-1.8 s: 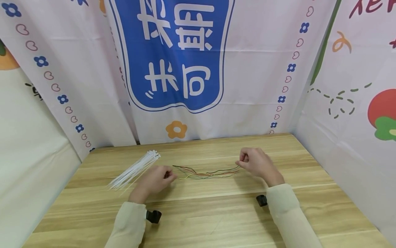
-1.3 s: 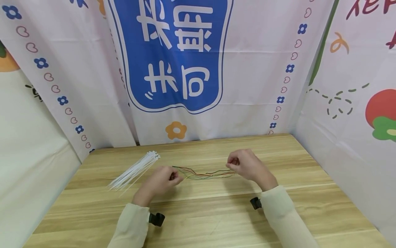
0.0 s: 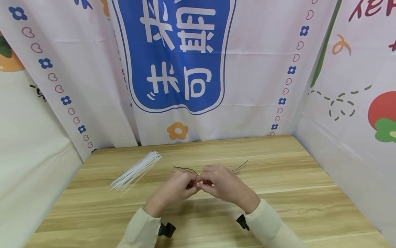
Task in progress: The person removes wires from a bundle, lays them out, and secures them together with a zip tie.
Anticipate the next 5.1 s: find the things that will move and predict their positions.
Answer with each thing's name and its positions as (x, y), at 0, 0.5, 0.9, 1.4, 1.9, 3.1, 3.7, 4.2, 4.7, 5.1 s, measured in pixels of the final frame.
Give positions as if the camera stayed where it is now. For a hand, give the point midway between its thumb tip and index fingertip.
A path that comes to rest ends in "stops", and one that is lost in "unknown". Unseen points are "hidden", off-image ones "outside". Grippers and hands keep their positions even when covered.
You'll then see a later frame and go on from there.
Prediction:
thin brown wire: hidden hidden hidden (204, 179) (202, 177) (199, 170) (200, 168) stops
left hand: (192, 188) (192, 188) (198, 189) (195, 187) (194, 185) (176, 175) (168, 171) (165, 174) (159, 175) (157, 176)
right hand: (192, 186) (189, 187) (197, 184) (203, 182) (198, 180) (211, 167) (219, 167) (230, 164) (234, 163) (235, 164)

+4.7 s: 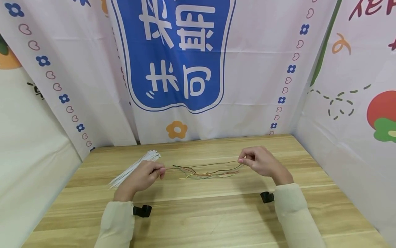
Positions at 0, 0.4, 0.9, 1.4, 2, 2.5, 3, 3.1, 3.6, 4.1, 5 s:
right hand: (234, 162) (234, 163) (237, 163) (240, 162) (241, 162) (243, 162) (244, 162) (244, 162) (245, 163) (244, 164) (246, 167)

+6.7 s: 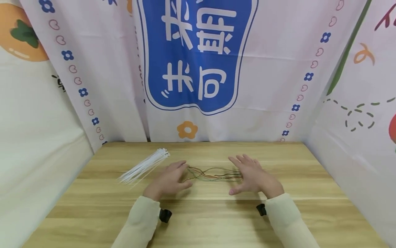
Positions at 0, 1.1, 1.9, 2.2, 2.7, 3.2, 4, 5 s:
bundle of thin colored wires: (213, 176) (206, 178) (201, 185) (200, 185) (198, 186) (199, 186) (199, 184) (205, 183)
thin brown wire: (215, 168) hidden hidden hidden hidden hidden (218, 186) (220, 186)
white zip tie: hidden hidden hidden hidden (150, 168) (152, 169) (164, 156) (213, 175)
left hand: (185, 172) (196, 180) (192, 185) (191, 186) (190, 188) (190, 188) (190, 187) (196, 187)
right hand: (224, 173) (185, 154) (171, 154) (168, 154) (166, 155) (169, 156) (180, 147) (224, 164)

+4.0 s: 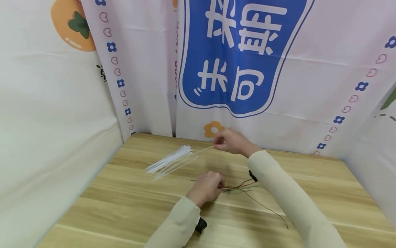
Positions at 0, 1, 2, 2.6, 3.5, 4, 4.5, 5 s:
bundle of thin colored wires: (226, 188) (234, 188) (241, 188) (240, 189) (239, 189) (240, 190) (245, 190) (245, 190)
white zip tie: (192, 155) (246, 182) (256, 214) (248, 210) (242, 202) (238, 193) (235, 184) (234, 183)
left hand: (216, 189) (222, 190) (228, 188) (228, 189) (227, 188) (224, 181) (222, 172) (224, 169)
right hand: (209, 147) (258, 172) (275, 236) (262, 234) (250, 220) (248, 214) (245, 213) (241, 214)

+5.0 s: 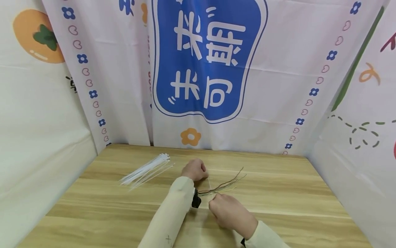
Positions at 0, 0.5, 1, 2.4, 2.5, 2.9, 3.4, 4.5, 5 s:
white zip tie: (209, 185) (210, 184) (210, 184) (211, 186) (211, 186) (213, 186) (217, 187) stops
left hand: (200, 174) (202, 174) (203, 174) (208, 171) (209, 173) (209, 172) (211, 174) stops
right hand: (214, 215) (216, 209) (215, 207) (217, 190) (218, 188) (213, 181) (213, 178) (210, 173) (209, 174)

